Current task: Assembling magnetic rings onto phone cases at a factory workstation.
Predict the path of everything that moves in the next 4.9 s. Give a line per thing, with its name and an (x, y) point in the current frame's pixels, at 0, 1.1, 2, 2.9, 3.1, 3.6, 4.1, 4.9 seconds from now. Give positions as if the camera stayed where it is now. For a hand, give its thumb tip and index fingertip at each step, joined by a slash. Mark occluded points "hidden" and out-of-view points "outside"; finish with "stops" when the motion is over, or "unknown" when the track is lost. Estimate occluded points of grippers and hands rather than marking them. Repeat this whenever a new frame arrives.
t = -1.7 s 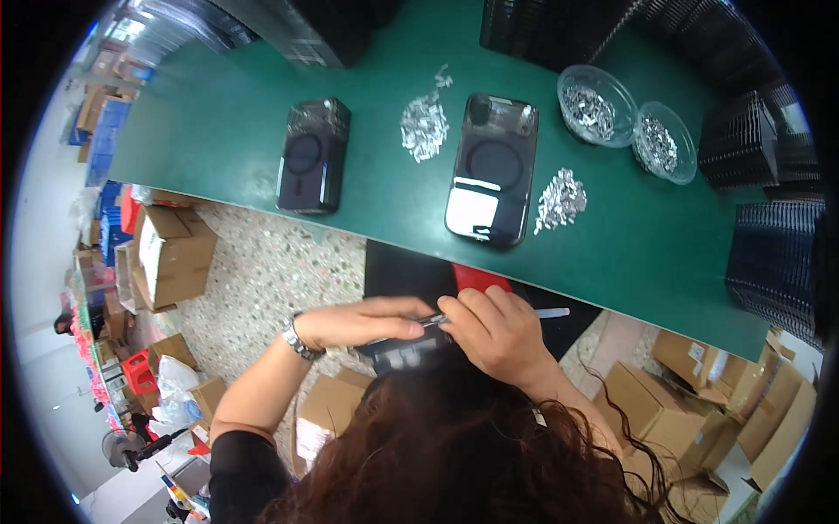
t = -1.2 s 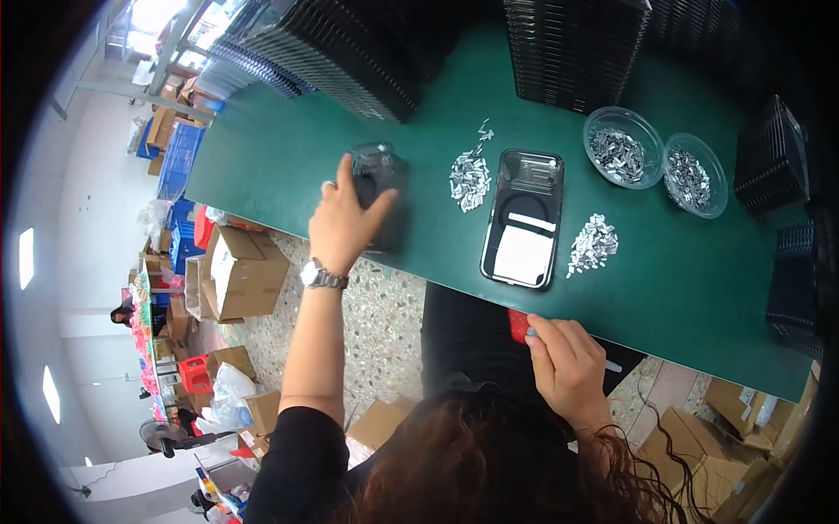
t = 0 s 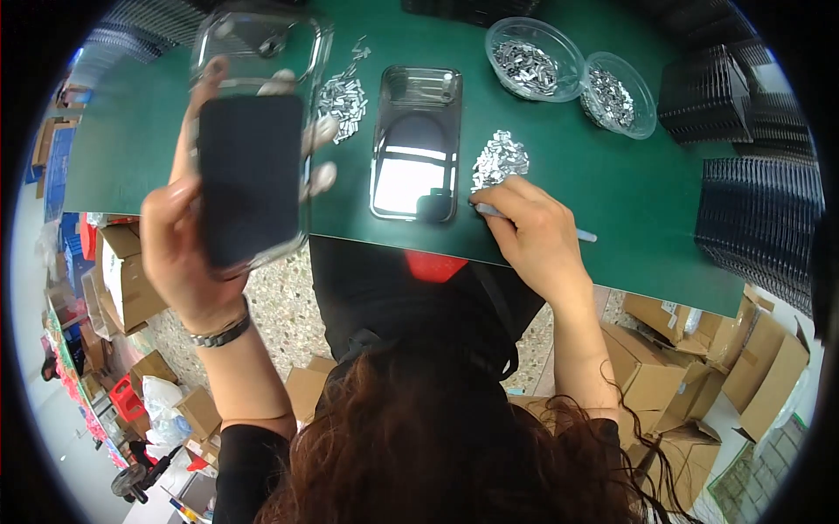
pale blue pen-like tool: (535, 223) (458, 312) (477, 318) (499, 310) (464, 302) (378, 65) (373, 97) (477, 323)
clear dark phone case: (256, 144) (411, 344) (407, 341) (412, 336) (412, 327) (405, 326) (402, 333) (428, 347)
left hand: (176, 169)/(224, 75) (412, 312)/(418, 304) (420, 314)/(409, 311) (399, 313)/(401, 304) (398, 303)/(396, 299) (395, 294)/(393, 294) (394, 300)/(393, 297) (446, 320)/(451, 311)
right hand: (494, 214)/(485, 203) (450, 312)/(446, 304) (435, 319)/(435, 302) (418, 305)/(425, 300) (419, 315)/(418, 277) (359, 99)/(348, 100) (360, 116)/(369, 108) (473, 324)/(472, 313)

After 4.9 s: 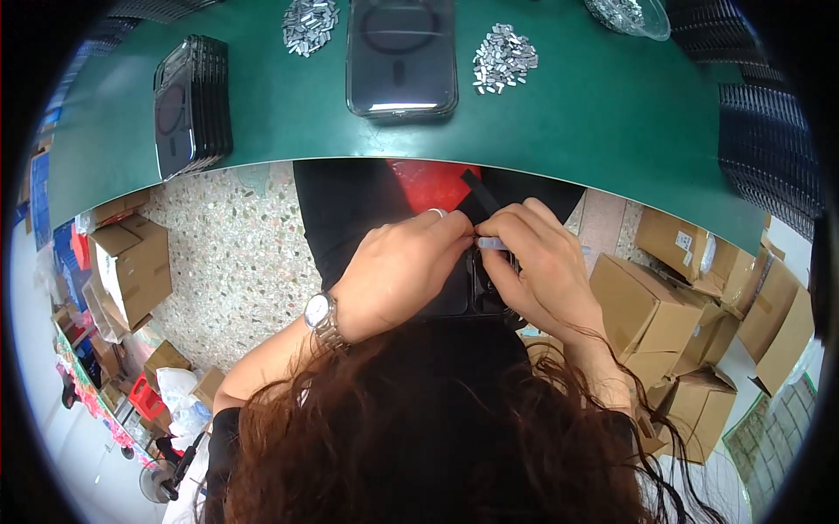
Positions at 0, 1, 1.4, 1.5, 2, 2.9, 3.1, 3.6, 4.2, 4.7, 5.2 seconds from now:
pale blue pen-like tool: (496, 244) (511, 236) (521, 245) (521, 245) (508, 236) (506, 227) (490, 233) (508, 254) (507, 247) (512, 245) (494, 224)
clear dark phone case: (439, 280) (432, 276) (432, 277) (433, 278) (421, 270) (424, 264) (413, 266) (403, 277) (418, 271) (422, 278) (404, 271)
left hand: (457, 244)/(462, 232) (437, 239)/(440, 231) (441, 244)/(438, 235) (434, 240)/(431, 234) (412, 236)/(410, 227) (413, 229)/(413, 218) (396, 236)/(397, 223) (398, 281)/(385, 265) (409, 245)/(427, 224) (416, 247)/(423, 234) (405, 233)/(415, 210)
right hand: (492, 246)/(489, 232) (467, 245)/(473, 229) (464, 250)/(467, 235) (461, 245)/(464, 234) (446, 239)/(437, 208) (442, 225)/(442, 211) (432, 234)/(432, 213) (452, 269)/(449, 220) (449, 252)/(448, 209) (454, 252)/(453, 211) (441, 237)/(437, 206)

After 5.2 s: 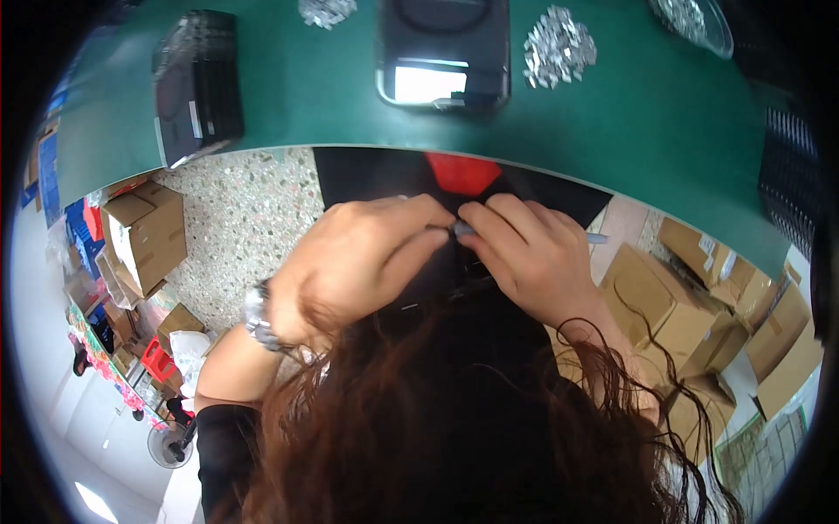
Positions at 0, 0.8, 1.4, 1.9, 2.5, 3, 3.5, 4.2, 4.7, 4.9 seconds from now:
pale blue pen-like tool: (530, 233) (565, 160) (564, 176) (572, 186) (590, 102) (595, 95) (576, 167) (570, 219) (520, 221) (505, 226)
clear dark phone case: (430, 272) (214, 135) (177, 86) (168, 100) stops
clear dark phone case: (443, 33) (443, 33) (443, 33) (448, 10) (287, 171) (390, 233) (444, 241) (461, 267) (464, 273) (466, 274)
left hand: (435, 238)/(448, 214) (227, 225)/(200, 120) (217, 121)/(132, 98) (509, 34)/outside (180, 175)/(224, 104) (349, 211)/(368, 176) (415, 199)/(419, 187) (455, 226)/(459, 217) (464, 229)/(465, 220) (467, 230)/(466, 221)
right hand: (472, 240)/(471, 208) (532, 157)/(551, 101) (543, 181)/(557, 144) (543, 188)/(562, 161) (576, 100)/(572, 91) (577, 94)/(580, 91) (557, 165)/(557, 160) (512, 236)/(525, 225) (500, 230)/(498, 219) (500, 226)/(499, 217)

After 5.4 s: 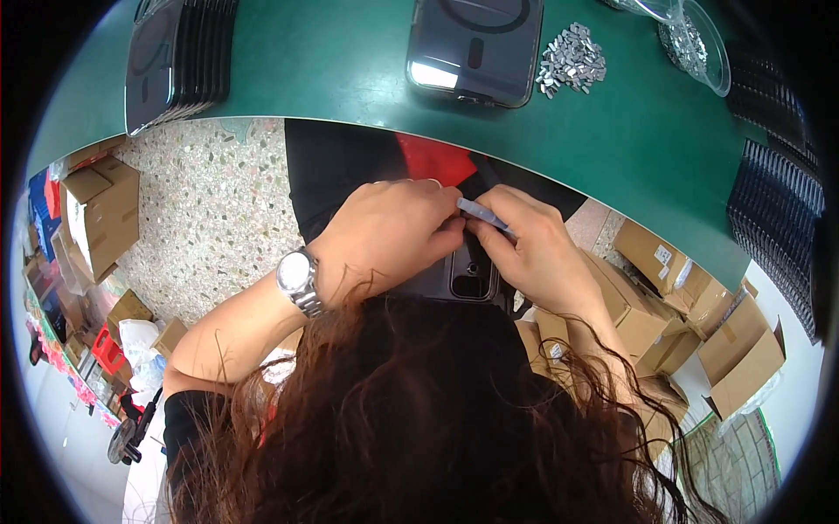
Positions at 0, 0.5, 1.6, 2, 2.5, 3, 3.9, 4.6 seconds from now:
pale blue pen-like tool: (488, 216) (530, 238) outside hidden outside (733, 81) (529, 230) (525, 232)
clear dark phone case: (433, 265) (427, 258) (423, 235) (424, 238) (429, 243) (435, 249) (441, 266) (439, 254)
left hand: (453, 228)/(441, 215) (454, 228)/(442, 214) (420, 199)/(422, 193) (428, 208)/(426, 203) (434, 212)/(430, 206) (446, 216)/(440, 206) (455, 218)/(450, 212) (450, 217)/(442, 204)
right hand: (480, 224)/(483, 215) (481, 237)/(476, 210) outside unknown

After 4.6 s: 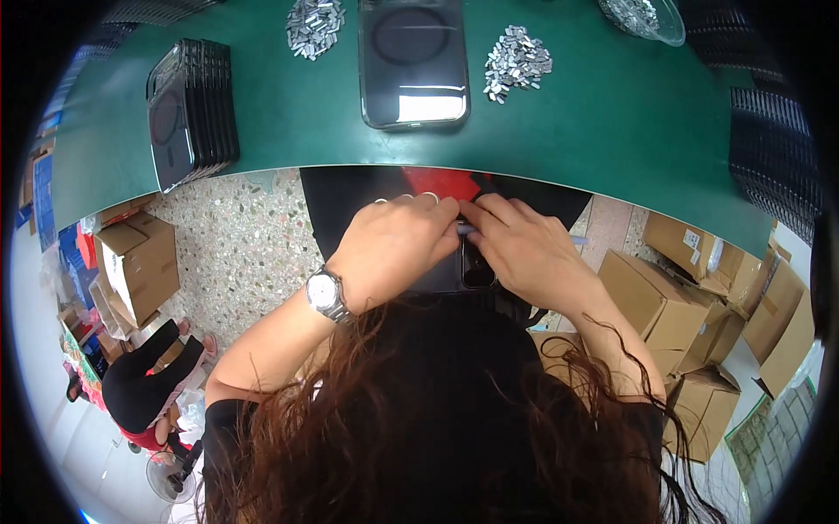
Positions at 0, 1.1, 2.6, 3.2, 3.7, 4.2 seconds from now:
pale blue pen-like tool: (519, 234) (525, 192) (528, 203) (575, 107) (571, 109) (497, 231)
clear dark phone case: (439, 266) (146, 100) (171, 119) stops
clear dark phone case: (413, 47) (413, 47) (427, 15) (244, 81) (347, 233) (426, 280)
left hand: (446, 232)/(438, 222) (174, 93)/(122, 95) (458, 71)/outside (187, 80)/(185, 35) (332, 188)/(341, 176) (426, 231)/(432, 226)
right hand: (480, 235)/(477, 218) (477, 187)/(467, 151) (478, 202)/(478, 169) (553, 103)/(555, 94) (541, 111)/(544, 103) (469, 237)/(463, 232)

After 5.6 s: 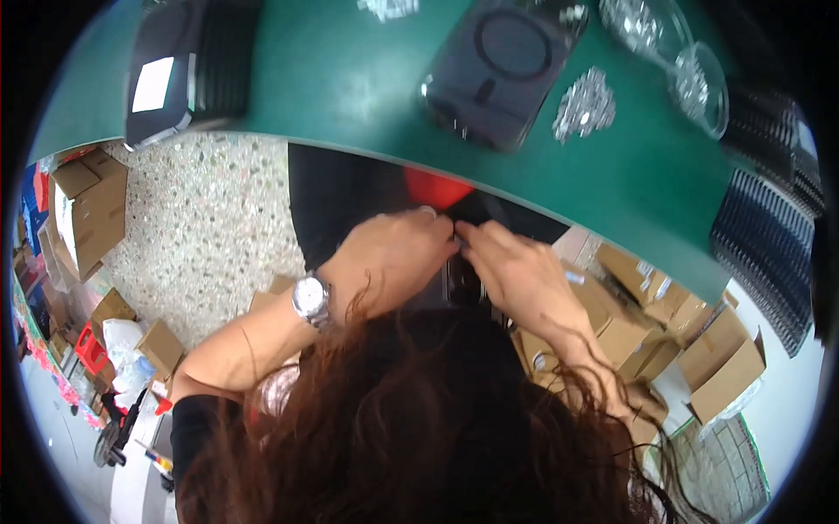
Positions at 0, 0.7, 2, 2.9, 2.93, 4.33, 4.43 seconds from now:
pale blue pen-like tool: (522, 261) outside (513, 251) (523, 264) (523, 263) (586, 258) (595, 246)
clear dark phone case: (426, 275) (417, 253) (447, 279) (441, 277) (442, 275) (446, 268) (461, 253)
left hand: (448, 247)/(438, 237) (429, 222)/(425, 214) (458, 247)/(457, 237) (454, 240)/(450, 233) (456, 240)/(450, 233) (461, 270)/(462, 241) (461, 276)/(456, 232)
right hand: (477, 256)/(470, 232) outside (506, 255)/(511, 244) (486, 255)/(485, 224) (484, 257)/(482, 224) (512, 257)/(519, 224) (516, 244)/(535, 202)

